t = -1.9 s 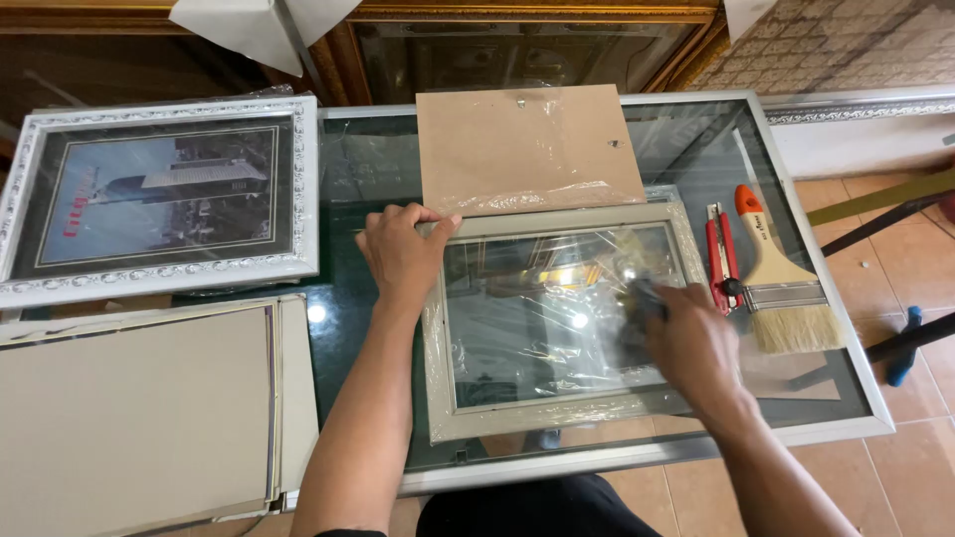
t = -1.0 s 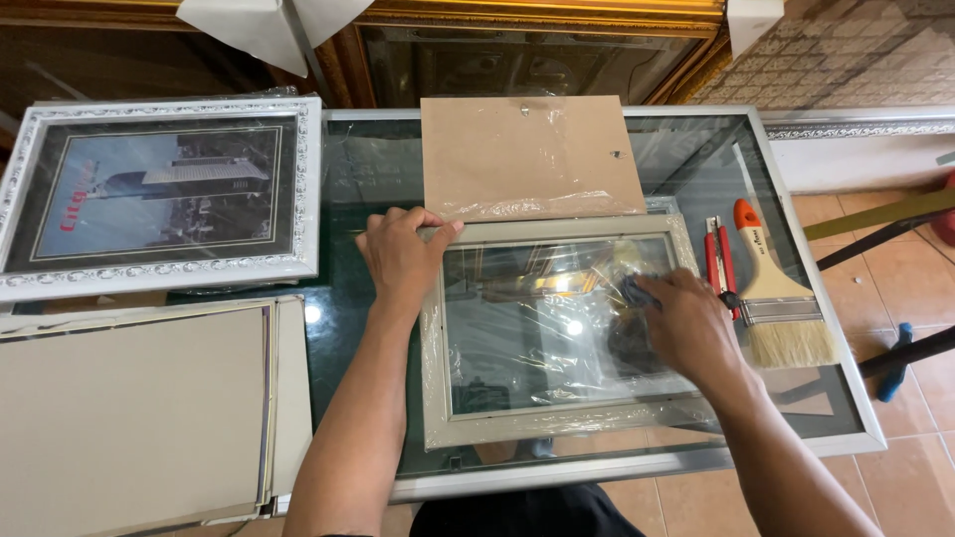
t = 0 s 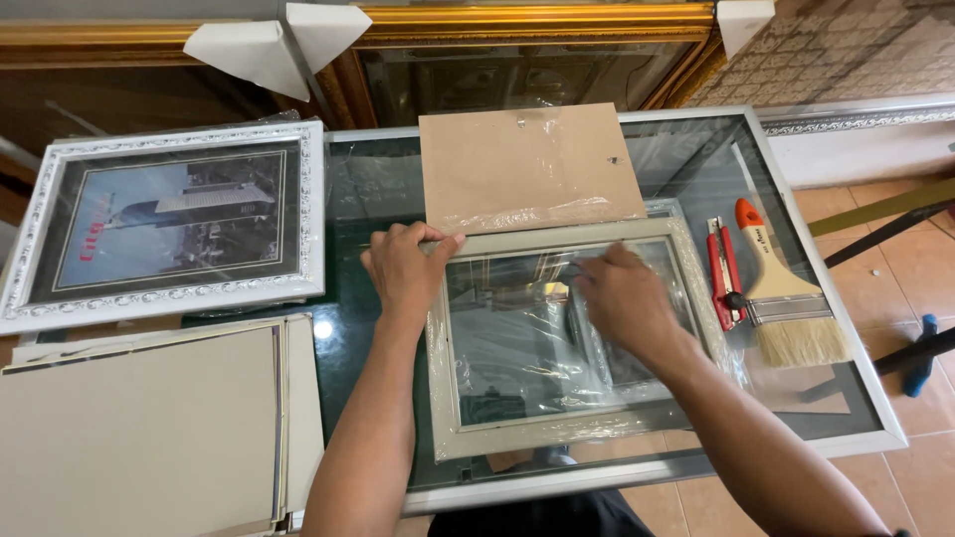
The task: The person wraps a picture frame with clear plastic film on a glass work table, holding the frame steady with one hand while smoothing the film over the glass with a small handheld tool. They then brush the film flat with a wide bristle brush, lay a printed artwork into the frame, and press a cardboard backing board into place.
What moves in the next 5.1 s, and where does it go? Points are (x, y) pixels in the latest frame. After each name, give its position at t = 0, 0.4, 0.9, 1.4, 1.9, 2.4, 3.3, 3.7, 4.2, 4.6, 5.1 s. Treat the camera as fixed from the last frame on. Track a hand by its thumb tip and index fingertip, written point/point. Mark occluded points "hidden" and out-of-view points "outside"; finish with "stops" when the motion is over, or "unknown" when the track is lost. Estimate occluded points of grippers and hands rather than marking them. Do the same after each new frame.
small grey-blue wiping cloth: (576, 272) (468, 306) (604, 331) (585, 399) (453, 302) (484, 295) (616, 261) (621, 267) (641, 271) (645, 289) (509, 298)
beige picture frame with glass in clear film: (571, 333) (578, 338) (577, 343) (577, 343) (578, 341) (570, 337) (563, 340) (570, 345) (567, 329) (568, 343) (568, 352)
left hand: (461, 243)/(443, 246) (455, 237)/(442, 248) (539, 314)/(552, 266) (588, 417)/(564, 396) (469, 295)/(439, 279) (483, 306)/(468, 287) (621, 280)/(618, 267) (463, 246)/(453, 234) (439, 250)/(436, 248) (447, 253)/(433, 263) (445, 253)/(427, 266)
right hand: (587, 290)/(585, 290) (471, 327)/(461, 308) (633, 329)/(622, 314) (581, 374)/(557, 347) (686, 274)/(691, 263) (688, 250)/(695, 241) (680, 261)/(688, 245) (594, 309)/(605, 272) (644, 294)/(639, 270) (646, 312)/(649, 286) (494, 339)/(507, 300)

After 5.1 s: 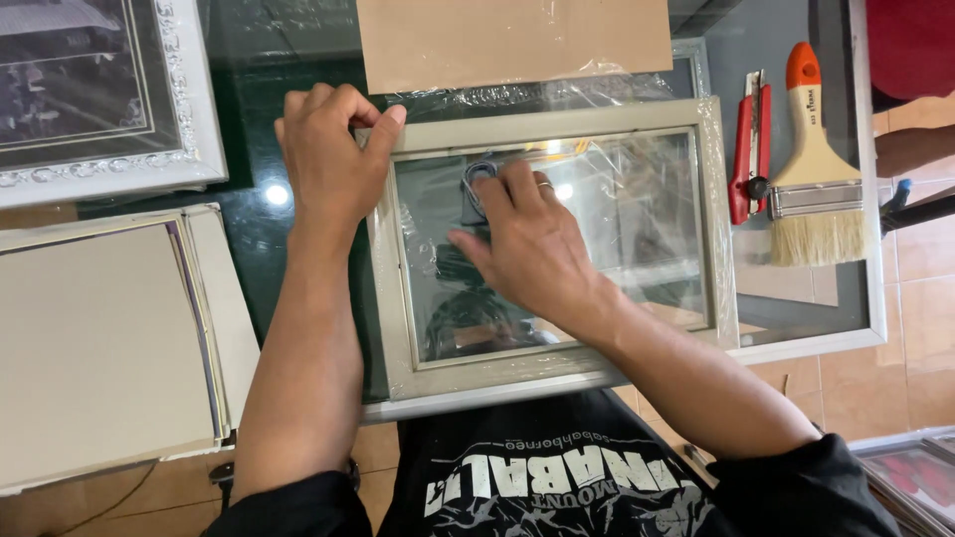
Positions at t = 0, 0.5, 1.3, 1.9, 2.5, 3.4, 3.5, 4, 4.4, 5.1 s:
small grey-blue wiping cloth: (480, 182) (612, 157) (575, 197) (542, 226) (577, 230) (658, 178) (622, 191) (605, 190) (659, 215) (667, 194)
right hand: (461, 234)/(478, 186) (602, 182)/(611, 162) (576, 220)/(577, 198) (550, 243)/(543, 223) (576, 252)/(577, 239) (648, 203)/(657, 187) (612, 217)/(619, 202) (585, 223)/(594, 211) (654, 236)/(660, 220) (660, 215)/(665, 195)

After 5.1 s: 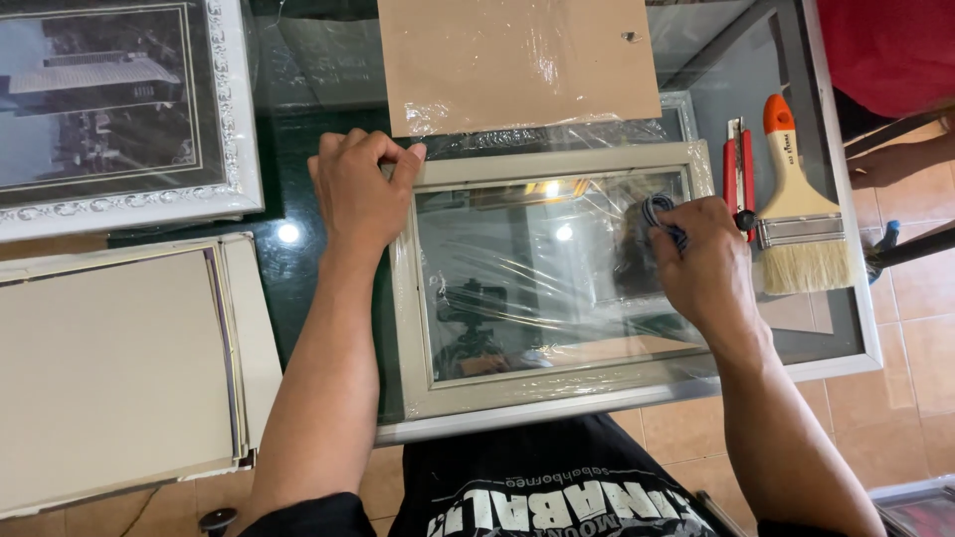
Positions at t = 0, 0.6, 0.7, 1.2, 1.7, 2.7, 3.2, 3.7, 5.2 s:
small grey-blue wiping cloth: (661, 219) (639, 237) (640, 239) (497, 211) (680, 272) (628, 261) (493, 297) (561, 232) (612, 235)
right hand: (655, 238)/(659, 221) (637, 257)/(639, 242) (635, 258)/(637, 243) (491, 233)/(492, 222) (672, 294)/(675, 276) (628, 287)/(626, 271) (497, 321)/(491, 308) (562, 250)/(563, 237) (606, 256)/(611, 242)

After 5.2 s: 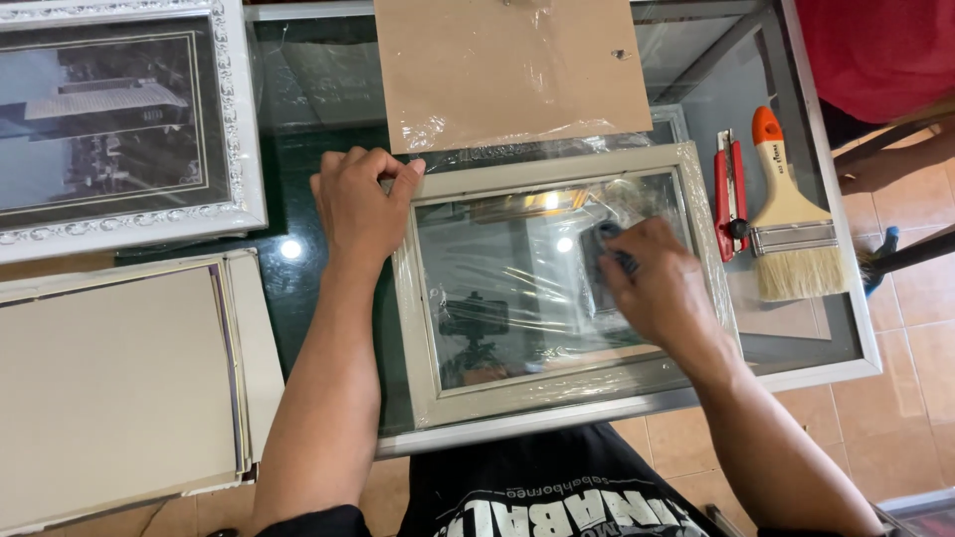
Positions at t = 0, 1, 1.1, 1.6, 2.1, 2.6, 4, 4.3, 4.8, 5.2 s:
small grey-blue wiping cloth: (609, 245) (662, 229) (627, 234) (655, 206) (621, 218) (570, 277) (559, 215) (490, 236) (426, 219) (653, 239)
right hand: (604, 265)/(609, 252) (652, 250)/(660, 236) (622, 252)/(630, 245) (648, 225)/(658, 212) (614, 242)/(621, 226) (570, 295)/(568, 283) (549, 242)/(553, 226) (489, 260)/(488, 248) (443, 242)/(427, 231) (650, 261)/(653, 240)

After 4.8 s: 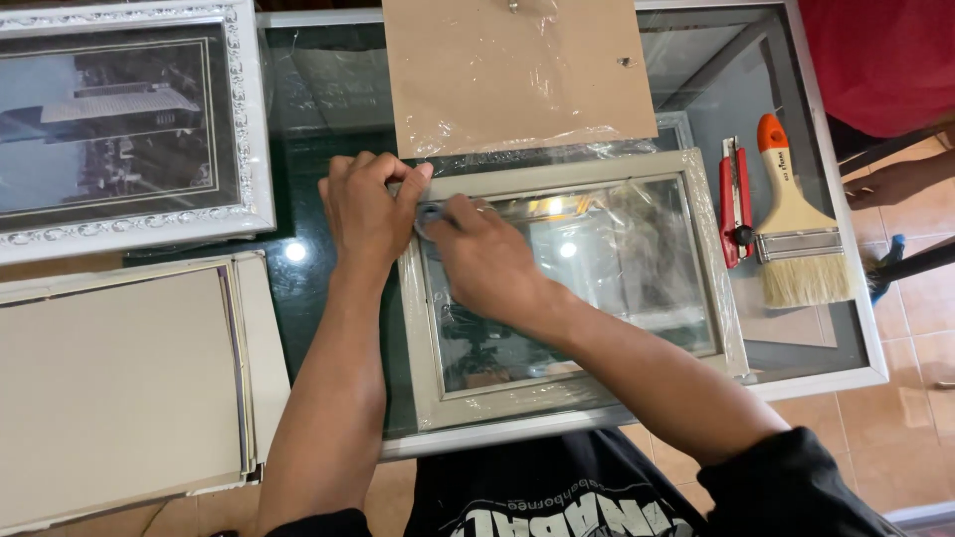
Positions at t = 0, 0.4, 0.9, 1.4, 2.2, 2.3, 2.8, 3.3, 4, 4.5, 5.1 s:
small grey-blue wiping cloth: (430, 221) (656, 241) (504, 291) (491, 308) (569, 250) (645, 232) (533, 271) (537, 270) (656, 244) (633, 251) (551, 285)
left hand: (430, 172)/(410, 190) (424, 168)/(410, 188) (424, 169)/(410, 188) (423, 169)/(408, 187) (425, 171)/(410, 193) (427, 174)/(412, 194) (421, 173)/(356, 103) (431, 173)/(415, 188) (422, 174)/(365, 101) (425, 171)/(389, 112) (426, 173)/(411, 143)
right hand: (447, 244)/(430, 233) (653, 263)/(657, 242) (503, 308)/(495, 291) (489, 335)/(482, 313) (570, 271)/(570, 255) (643, 252)/(650, 235) (530, 299)/(525, 281) (531, 292)/(532, 282) (656, 266)/(661, 246) (627, 270)/(633, 256) (549, 308)/(545, 296)

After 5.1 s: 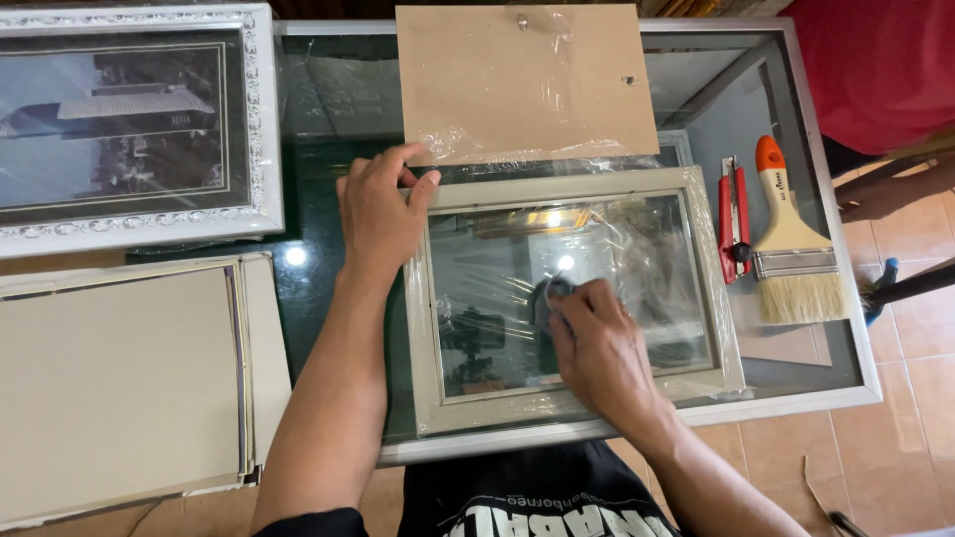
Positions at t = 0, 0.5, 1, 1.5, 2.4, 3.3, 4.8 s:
small grey-blue wiping cloth: (557, 295) (611, 273) (633, 255) (667, 243) (662, 247) (506, 301) (653, 241)
left hand: (438, 181)/(425, 152) (439, 179)/(432, 176) (439, 181)/(431, 185) stops
right hand: (554, 319)/(551, 307) (604, 294)/(606, 282) (624, 274)/(633, 264) (655, 266)/(665, 254) (653, 266)/(663, 253) (503, 317)/(507, 316) (646, 258)/(655, 246)

